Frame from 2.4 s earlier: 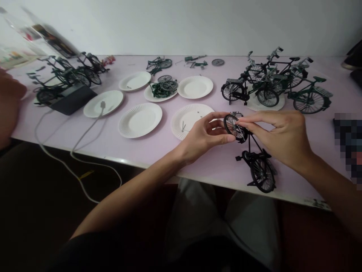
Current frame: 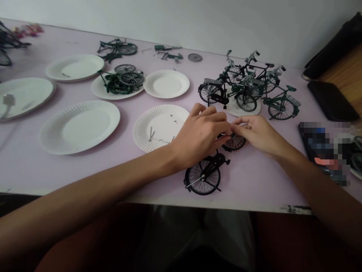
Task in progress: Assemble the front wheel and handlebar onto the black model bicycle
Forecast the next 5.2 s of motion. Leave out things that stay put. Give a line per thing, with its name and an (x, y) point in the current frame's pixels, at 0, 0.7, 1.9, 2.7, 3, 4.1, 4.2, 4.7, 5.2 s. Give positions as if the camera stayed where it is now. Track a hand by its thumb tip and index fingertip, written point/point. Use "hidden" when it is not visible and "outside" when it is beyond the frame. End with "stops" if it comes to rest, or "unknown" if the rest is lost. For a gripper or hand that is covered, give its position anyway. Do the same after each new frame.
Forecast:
black model bicycle: (214, 160) (213, 160) (211, 162) (213, 163) (213, 163) (223, 154) (223, 153) (232, 152) (233, 156)
left hand: (228, 134)/(225, 137) (230, 134)/(226, 140) (229, 138)/(227, 144) (228, 137)/(228, 142) (228, 136)/(228, 142) (229, 123)/(224, 123) (215, 98)/(212, 104) (162, 118)/(168, 117) (163, 123)/(170, 121)
right hand: (223, 128)/(228, 130) (229, 133)/(227, 129) (231, 135)/(222, 129) (231, 134)/(220, 127) (231, 133)/(221, 127) (232, 128)/(228, 126) (233, 128)/(228, 126) (236, 121)/(237, 123) (232, 130)/(226, 123)

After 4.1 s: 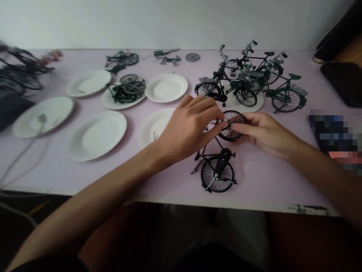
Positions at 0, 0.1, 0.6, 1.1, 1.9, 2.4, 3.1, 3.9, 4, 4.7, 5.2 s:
black model bicycle: (221, 153) (222, 152) (231, 150) (232, 154) (231, 159) (234, 158) (235, 160) (235, 162) stops
left hand: (225, 121)/(221, 121) (206, 97)/(205, 104) (161, 122)/(166, 120) (162, 126)/(169, 123) (149, 130)/(157, 128) (226, 130)/(230, 130) (227, 141)/(227, 142) (233, 146)/(231, 146) (232, 146)/(231, 146) (232, 147)/(230, 148) (230, 146)/(228, 146)
right hand: (229, 126)/(225, 123) (230, 125)/(226, 124) (233, 118)/(234, 120) (229, 128)/(223, 121) (230, 134)/(222, 120) (230, 128)/(221, 119) (228, 132)/(220, 118) (230, 132)/(219, 119) (230, 132)/(218, 119) stops

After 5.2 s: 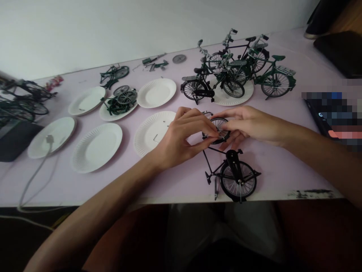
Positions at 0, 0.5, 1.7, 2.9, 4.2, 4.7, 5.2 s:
black model bicycle: (228, 157) (228, 157) (223, 154) (227, 150) (228, 148) (225, 152) (228, 153)
left hand: (218, 139)/(216, 140) (216, 138)/(215, 141) (207, 125)/(204, 120) (148, 98)/(155, 100) (206, 122)/(208, 123) (209, 129)/(208, 128) (210, 128)/(213, 125)
right hand: (219, 128)/(207, 117) (217, 128)/(206, 117) (215, 137)/(210, 130) (216, 125)/(220, 129) (212, 127)/(216, 131) (210, 132)/(212, 134) (212, 132)/(216, 136)

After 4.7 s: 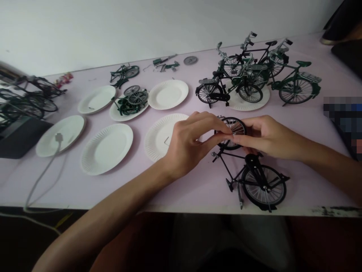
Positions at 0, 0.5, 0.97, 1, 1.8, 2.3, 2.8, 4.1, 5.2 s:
black model bicycle: (248, 162) (249, 162) (249, 163) (250, 163) (254, 166) (254, 166) (256, 166) (262, 169) (267, 169)
left hand: (233, 137)/(232, 137) (231, 135)/(236, 133) (233, 135)/(236, 134) (233, 135)/(236, 134) (235, 139)/(237, 137) (233, 142)/(236, 140) (233, 140)/(234, 139) (233, 153)/(235, 147) (235, 152)/(239, 153)
right hand: (229, 140)/(230, 141) (231, 139)/(234, 143) (232, 140)/(234, 143) (232, 140)/(234, 143) (232, 143)/(231, 145) (232, 145)/(230, 147) (232, 145)/(229, 146) (238, 157)/(223, 149) (239, 155)/(237, 155)

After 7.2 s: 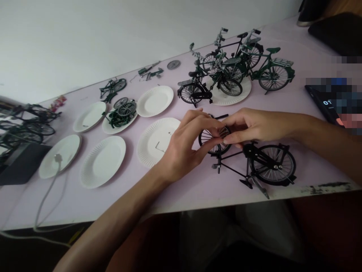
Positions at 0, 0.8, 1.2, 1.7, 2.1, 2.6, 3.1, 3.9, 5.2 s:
black model bicycle: (245, 155) (244, 154) (243, 151) (248, 150) (248, 152) (250, 152) (249, 152) (247, 155) (257, 152)
left hand: (224, 140)/(225, 129) (224, 135)/(216, 125) (218, 131)/(221, 129) (223, 130)/(228, 107) (218, 132)/(225, 106) (224, 139)/(228, 126) (221, 136)/(225, 122) (163, 107)/(168, 106) (160, 150)/(164, 145)
right hand: (222, 144)/(225, 146) (221, 139)/(219, 140) (222, 139)/(224, 140) (222, 135)/(225, 138) (223, 139)/(228, 142) (226, 142)/(225, 143) (227, 145)/(221, 144) (225, 140)/(213, 124) (234, 129)/(233, 112)

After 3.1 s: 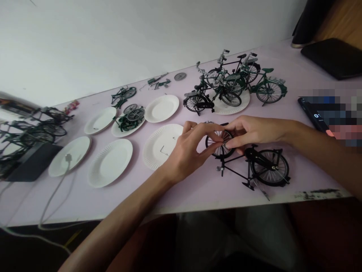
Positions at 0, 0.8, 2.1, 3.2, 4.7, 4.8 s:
black model bicycle: (245, 157) (244, 161) (253, 158) (251, 159) (218, 129) (217, 131)
left hand: (220, 143)/(224, 130) (170, 115)/(174, 114) (165, 153)/(169, 149) (223, 155)/(227, 148) (206, 135)/(201, 139) (204, 135)/(201, 138)
right hand: (226, 150)/(220, 149) (224, 146)/(214, 131) (233, 136)/(232, 121) (229, 157)/(229, 153) (241, 134)/(236, 111) (242, 137)/(237, 113)

